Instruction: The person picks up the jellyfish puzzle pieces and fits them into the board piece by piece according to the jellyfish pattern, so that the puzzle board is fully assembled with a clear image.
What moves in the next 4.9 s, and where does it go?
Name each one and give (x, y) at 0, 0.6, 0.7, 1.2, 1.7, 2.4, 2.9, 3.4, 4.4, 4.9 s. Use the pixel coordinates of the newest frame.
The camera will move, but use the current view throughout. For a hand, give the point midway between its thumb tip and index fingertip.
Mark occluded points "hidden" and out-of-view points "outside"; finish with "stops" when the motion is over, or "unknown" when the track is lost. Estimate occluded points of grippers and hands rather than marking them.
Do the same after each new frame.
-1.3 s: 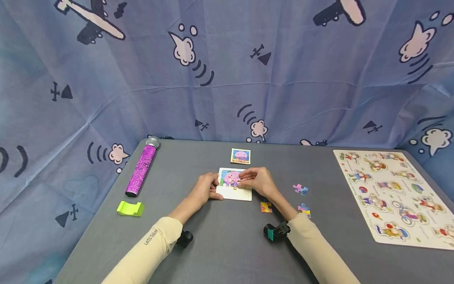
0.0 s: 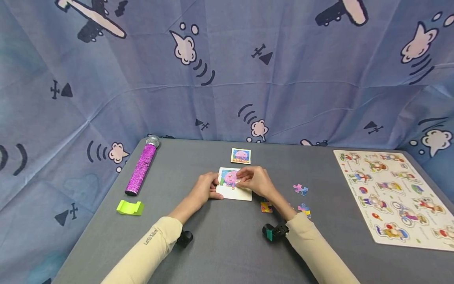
right hand: (244, 180) (243, 181) (243, 181) (244, 182) (244, 182) (244, 182) (243, 181) (242, 181) (260, 174) (285, 175)

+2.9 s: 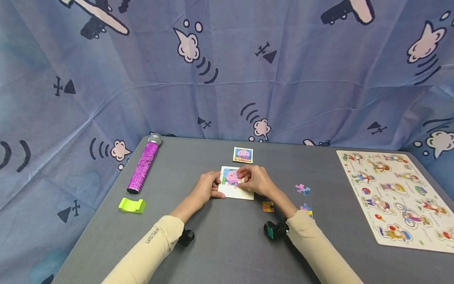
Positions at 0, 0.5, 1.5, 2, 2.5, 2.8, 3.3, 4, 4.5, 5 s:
pink and blue jigsaw piece: (303, 189) (303, 189) (303, 189) (303, 189) (303, 189) (303, 189) (305, 188) (298, 187) (286, 185) (273, 183)
right hand: (245, 180) (245, 180) (263, 174) (287, 175) (311, 183) (314, 190) (316, 188) (312, 185) (299, 183) (286, 181)

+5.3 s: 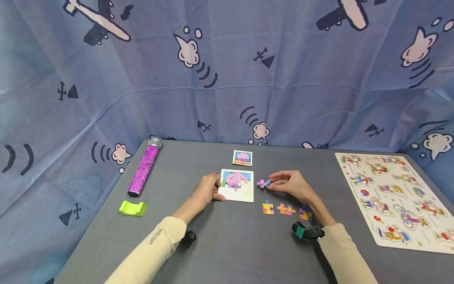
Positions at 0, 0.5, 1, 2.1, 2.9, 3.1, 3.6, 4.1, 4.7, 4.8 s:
pink and blue jigsaw piece: (264, 184) (249, 184) (245, 184) stops
yellow corner jigsaw piece: (268, 208) (268, 208) (268, 208) (268, 208) (268, 208) (268, 208) (268, 208) (267, 208) (263, 198) (260, 199)
right hand: (277, 183) (261, 182) (255, 183) (253, 182) (274, 190) (278, 196) (279, 207) (277, 206) (274, 199) (272, 199)

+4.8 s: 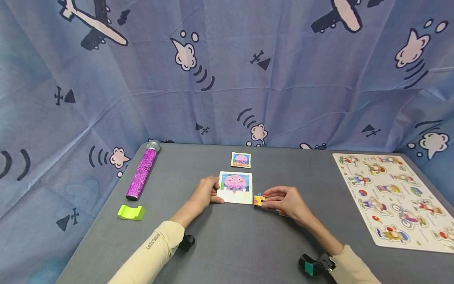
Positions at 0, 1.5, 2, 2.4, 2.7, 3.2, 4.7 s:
yellow corner jigsaw piece: (259, 200) (232, 192) (227, 192) stops
right hand: (271, 200) (243, 191) (238, 191) (236, 192) (235, 192) (235, 193) (238, 188)

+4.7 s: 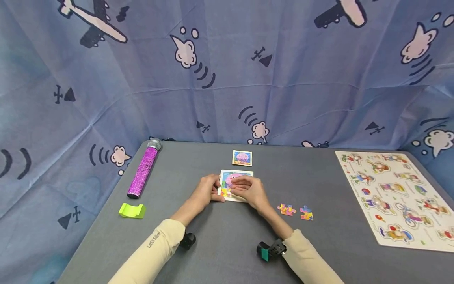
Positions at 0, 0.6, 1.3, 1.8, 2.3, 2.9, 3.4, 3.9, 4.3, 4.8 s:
orange and pink jigsaw piece: (287, 210) (287, 210) (287, 210) (287, 210) (286, 209) (285, 199) (279, 198) (266, 198) (254, 195) (245, 194)
right hand: (239, 187) (257, 187) (290, 196) (297, 209) (297, 209) (297, 201) (291, 199) (277, 198) (266, 196) (258, 194)

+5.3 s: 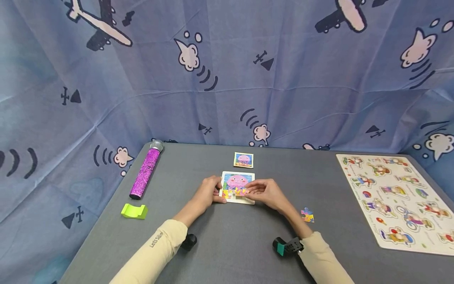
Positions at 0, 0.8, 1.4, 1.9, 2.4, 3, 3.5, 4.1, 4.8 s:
right hand: (253, 192) (249, 194) (249, 196) (248, 195) (246, 194) (270, 191) (297, 197) (319, 209) (318, 216)

